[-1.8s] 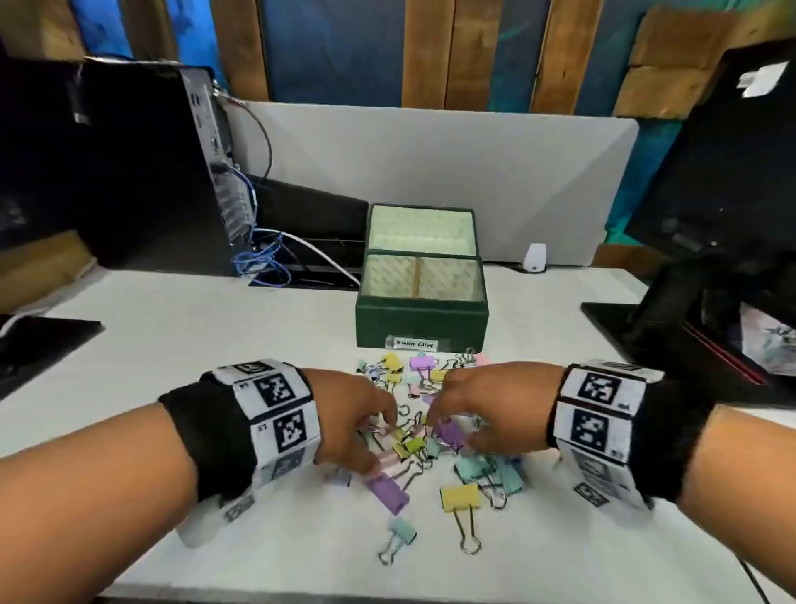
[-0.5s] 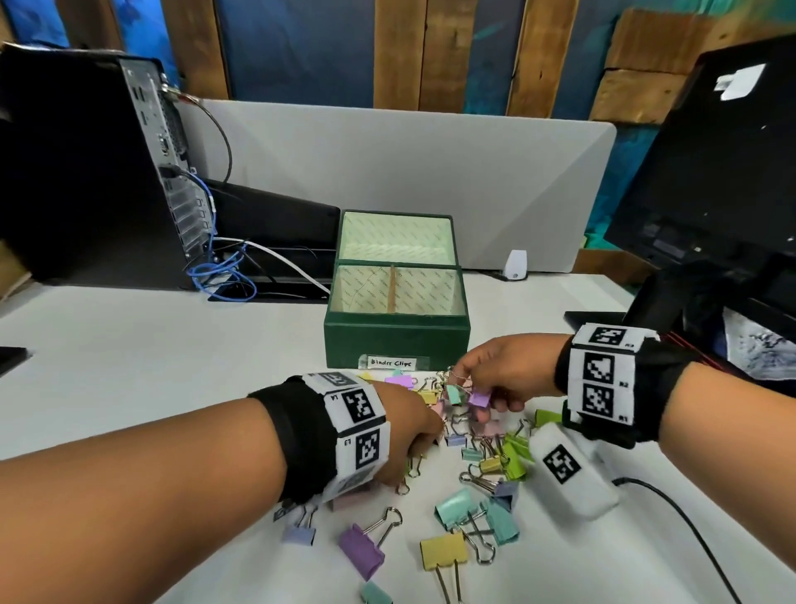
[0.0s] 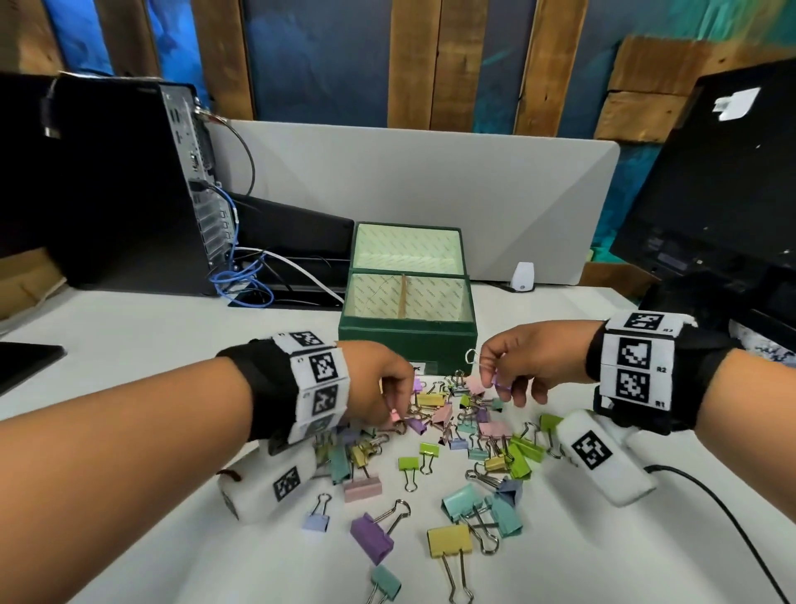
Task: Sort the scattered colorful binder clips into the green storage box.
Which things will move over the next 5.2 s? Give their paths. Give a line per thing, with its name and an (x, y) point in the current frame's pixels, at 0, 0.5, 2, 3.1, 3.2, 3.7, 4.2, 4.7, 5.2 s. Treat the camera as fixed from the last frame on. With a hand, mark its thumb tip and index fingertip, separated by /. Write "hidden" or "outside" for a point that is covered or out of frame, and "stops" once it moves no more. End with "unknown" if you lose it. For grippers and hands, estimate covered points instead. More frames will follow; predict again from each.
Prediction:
medium violet binder clip: (413, 372) (413, 372) (413, 372) (413, 372) (413, 372) (402, 384) (397, 386) (376, 323) hidden
small yellow binder clip: (377, 385) (377, 385) (396, 382) (356, 305) (353, 309) (367, 277) hidden hidden hidden
small lilac binder clip: (494, 379) (446, 267) hidden hidden hidden hidden hidden hidden hidden
small pink binder clip: (396, 416) (358, 263) hidden hidden hidden hidden hidden hidden hidden
left hand: (391, 418)/(409, 411) (361, 268)/(355, 256) (386, 388)/(399, 368) (361, 319)/(363, 300) (356, 321)/(360, 304) (372, 288)/(374, 268) (325, 404)/(337, 383) (346, 433)/(335, 406) (331, 441)/(339, 404)
right hand: (499, 383)/(490, 387) (437, 284)/(441, 282) (427, 411)/(407, 385) (438, 388)/(428, 383) (437, 425)/(419, 407) (419, 437)/(417, 410) (423, 421)/(414, 409) (405, 346)/(404, 343) (367, 289)/(350, 282)

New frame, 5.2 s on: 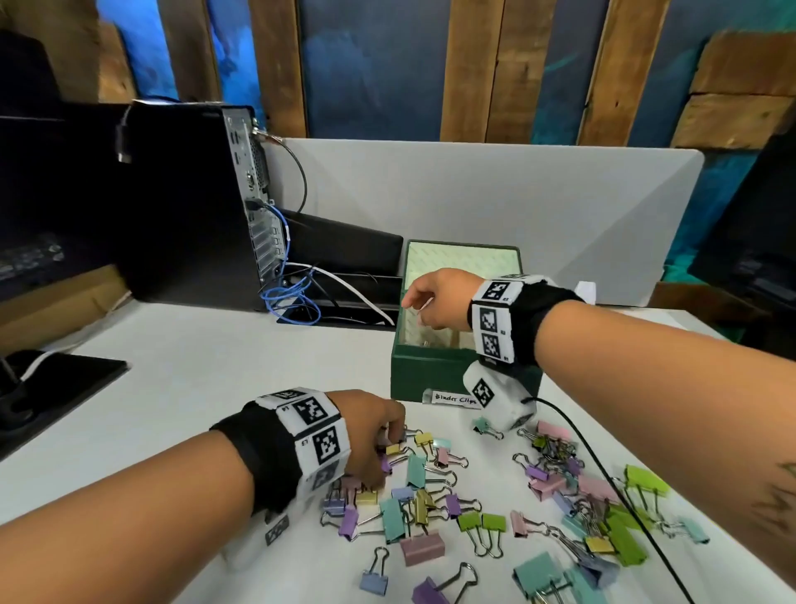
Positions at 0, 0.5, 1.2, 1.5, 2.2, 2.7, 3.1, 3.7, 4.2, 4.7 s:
left hand: (385, 481)/(393, 440) (410, 455)/(424, 419) (399, 447)/(406, 429) (391, 436)/(410, 420) (395, 458)/(423, 428) (394, 455)/(410, 438) (397, 422)/(404, 416) (481, 319)/(489, 315) (469, 310)/(473, 305) (356, 471)/(386, 417)
right hand: (423, 315)/(404, 307) (454, 479)/(420, 423) (454, 466)/(443, 451) (462, 470)/(440, 437) (473, 480)/(454, 459) (480, 476)/(466, 465) (484, 474)/(472, 454) (509, 314)/(520, 299) (517, 329)/(500, 321) (523, 492)/(478, 446)

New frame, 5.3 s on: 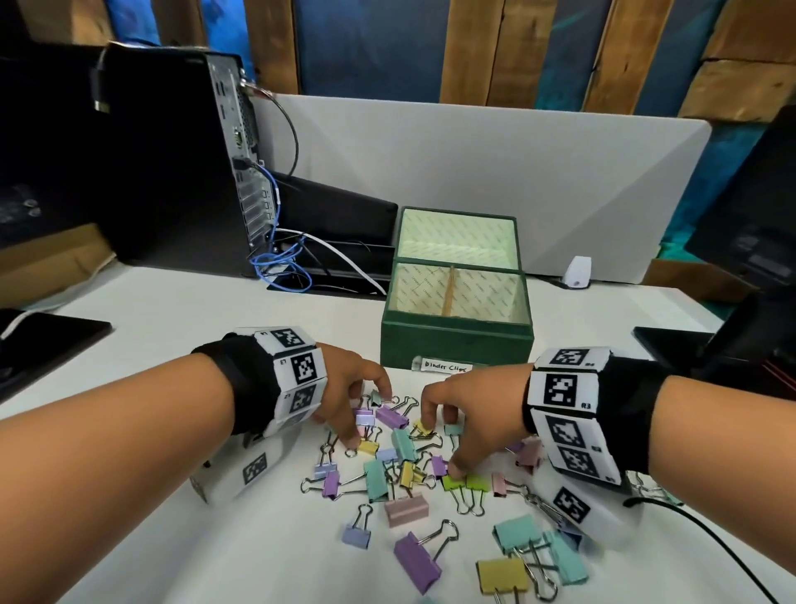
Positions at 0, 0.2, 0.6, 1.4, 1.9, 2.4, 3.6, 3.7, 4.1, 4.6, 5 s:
small violet binder clip: (439, 466) (439, 466) (439, 466) (439, 466) (446, 451) (468, 293) hidden hidden hidden hidden hidden
small lime binder clip: (453, 482) (453, 482) (441, 468) hidden hidden hidden hidden hidden hidden hidden hidden
small lavender binder clip: (364, 418) (364, 418) hidden hidden (372, 404) (383, 352) hidden hidden hidden hidden hidden
left hand: (359, 452)/(387, 403) (354, 458)/(381, 401) (370, 435)/(391, 394) (364, 425)/(385, 390) (364, 424)/(377, 409) (382, 375)/(391, 357) (389, 388)/(414, 365) (376, 414)/(406, 375) (378, 437)/(408, 402) (360, 475)/(393, 427) (393, 473)/(403, 425)
right hand: (447, 473)/(426, 427) (455, 504)/(420, 436) (448, 480)/(414, 421) (448, 462)/(429, 433) (457, 450)/(454, 442) (466, 301)/(469, 294) (471, 417)/(448, 415) (461, 443)/(427, 434) (432, 504)/(370, 474) (447, 455)/(422, 423) (419, 493)/(411, 423)

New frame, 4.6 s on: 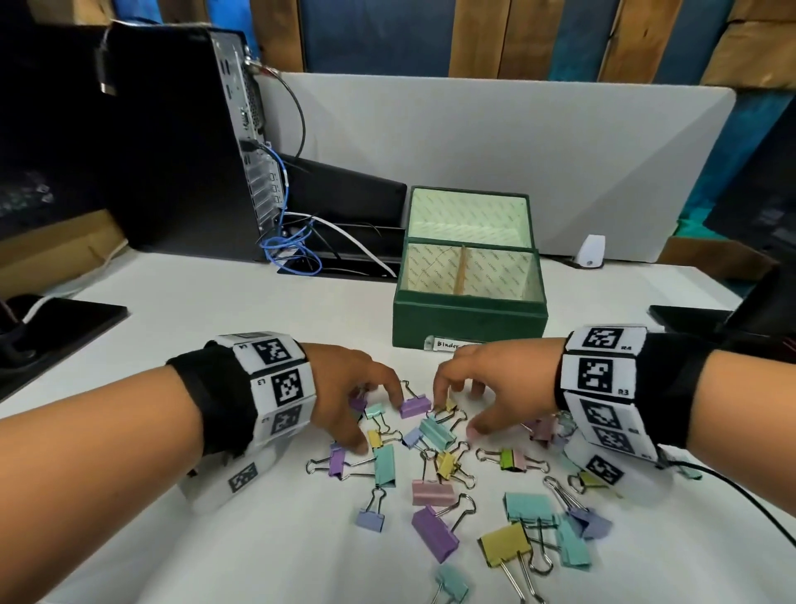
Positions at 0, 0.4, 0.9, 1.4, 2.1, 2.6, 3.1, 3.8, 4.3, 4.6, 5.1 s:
medium purple binder clip: (414, 406) (414, 406) (414, 406) (414, 406) (414, 406) (414, 406) (414, 406) (414, 406) (423, 385) (423, 360) (463, 225)
medium mint binder clip: (437, 433) (437, 433) (449, 412) (464, 402) (481, 397) (481, 397) (481, 397) (532, 378) (499, 258) (433, 265) hidden
left hand: (376, 450)/(407, 405) (408, 449)/(417, 403) (383, 432)/(395, 411) (368, 422)/(384, 419) (380, 412)/(382, 406) (365, 344)/(368, 327) (481, 227)/(475, 210) (449, 296)/(456, 290) (414, 411)/(431, 387) (419, 385)/(428, 371) (464, 247)/(462, 228)
right hand: (462, 430)/(436, 400) (435, 467)/(424, 400) (451, 459)/(432, 396) (469, 421)/(457, 394) (483, 341)/(478, 357) (456, 417)/(453, 387) (505, 413)/(498, 393) (519, 369)/(530, 372) (498, 263)/(511, 267) (455, 227)/(466, 239) (534, 275)/(508, 273)

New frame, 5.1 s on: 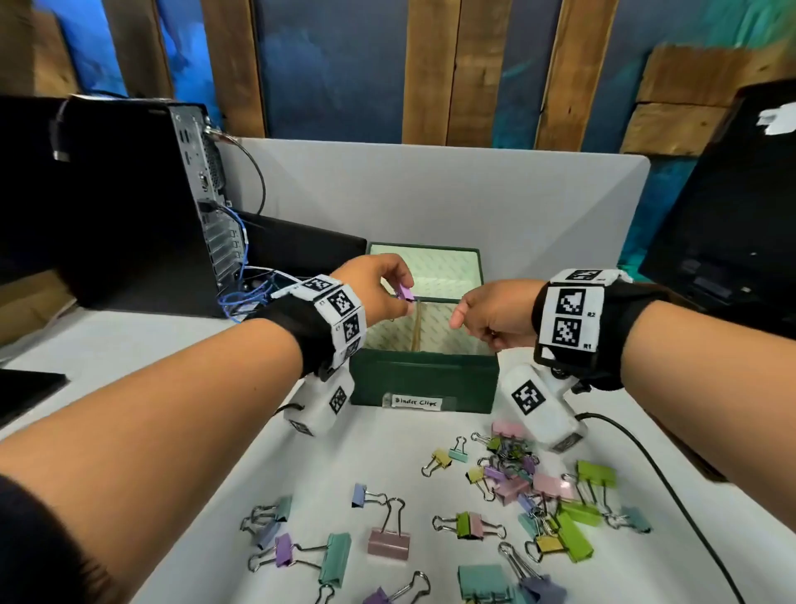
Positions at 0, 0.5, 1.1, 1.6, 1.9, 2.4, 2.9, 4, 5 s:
small lime binder clip: (463, 524) (463, 524) (463, 524) (462, 524) (453, 512) (447, 482) (446, 345) hidden hidden
small light blue binder clip: (358, 496) (358, 496) (360, 494) (356, 497) (351, 449) hidden hidden hidden hidden
left hand: (415, 306)/(412, 287) (377, 332)/(377, 313) (358, 510)/(389, 486) (351, 500)/(370, 493) (350, 461)/(373, 447) (280, 515)/(293, 510) (276, 554)/(324, 523) (265, 524)/(288, 506) (349, 377)/(363, 364)
right hand: (482, 330)/(457, 330) (469, 322)/(448, 310) (444, 482)/(407, 456) (464, 544)/(418, 510) (466, 521)/(428, 517) (454, 497)/(427, 490) (446, 359)/(430, 347) (468, 485)/(445, 472) (451, 339)/(431, 331)

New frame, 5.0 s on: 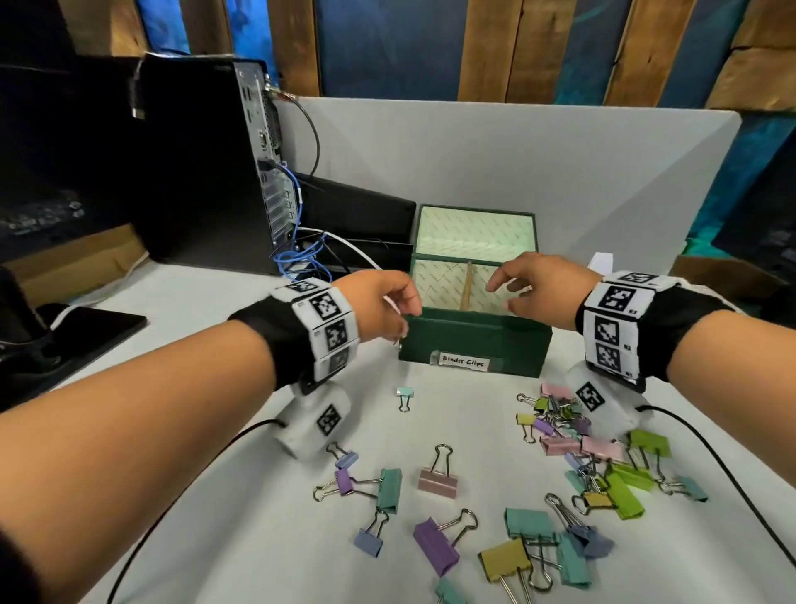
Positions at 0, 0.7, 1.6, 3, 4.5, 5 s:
dusty pink binder clip: (438, 483) (438, 484) (467, 444) hidden hidden hidden
medium teal binder clip: (389, 489) (389, 489) (389, 489) (389, 489) (389, 489) (412, 497)
small purple binder clip: (343, 481) (343, 481) (373, 464) (386, 450) stops
left hand: (402, 330)/(417, 317) (398, 362)/(415, 350) (371, 476)/(392, 452) (402, 399)/(424, 391) (531, 286)/(524, 276) (427, 552)/(447, 422)
right hand: (504, 300)/(483, 291) (457, 476)/(411, 466) (472, 461)/(436, 433) (500, 391)/(483, 386) (618, 456)/(596, 399) (571, 472)/(550, 400)

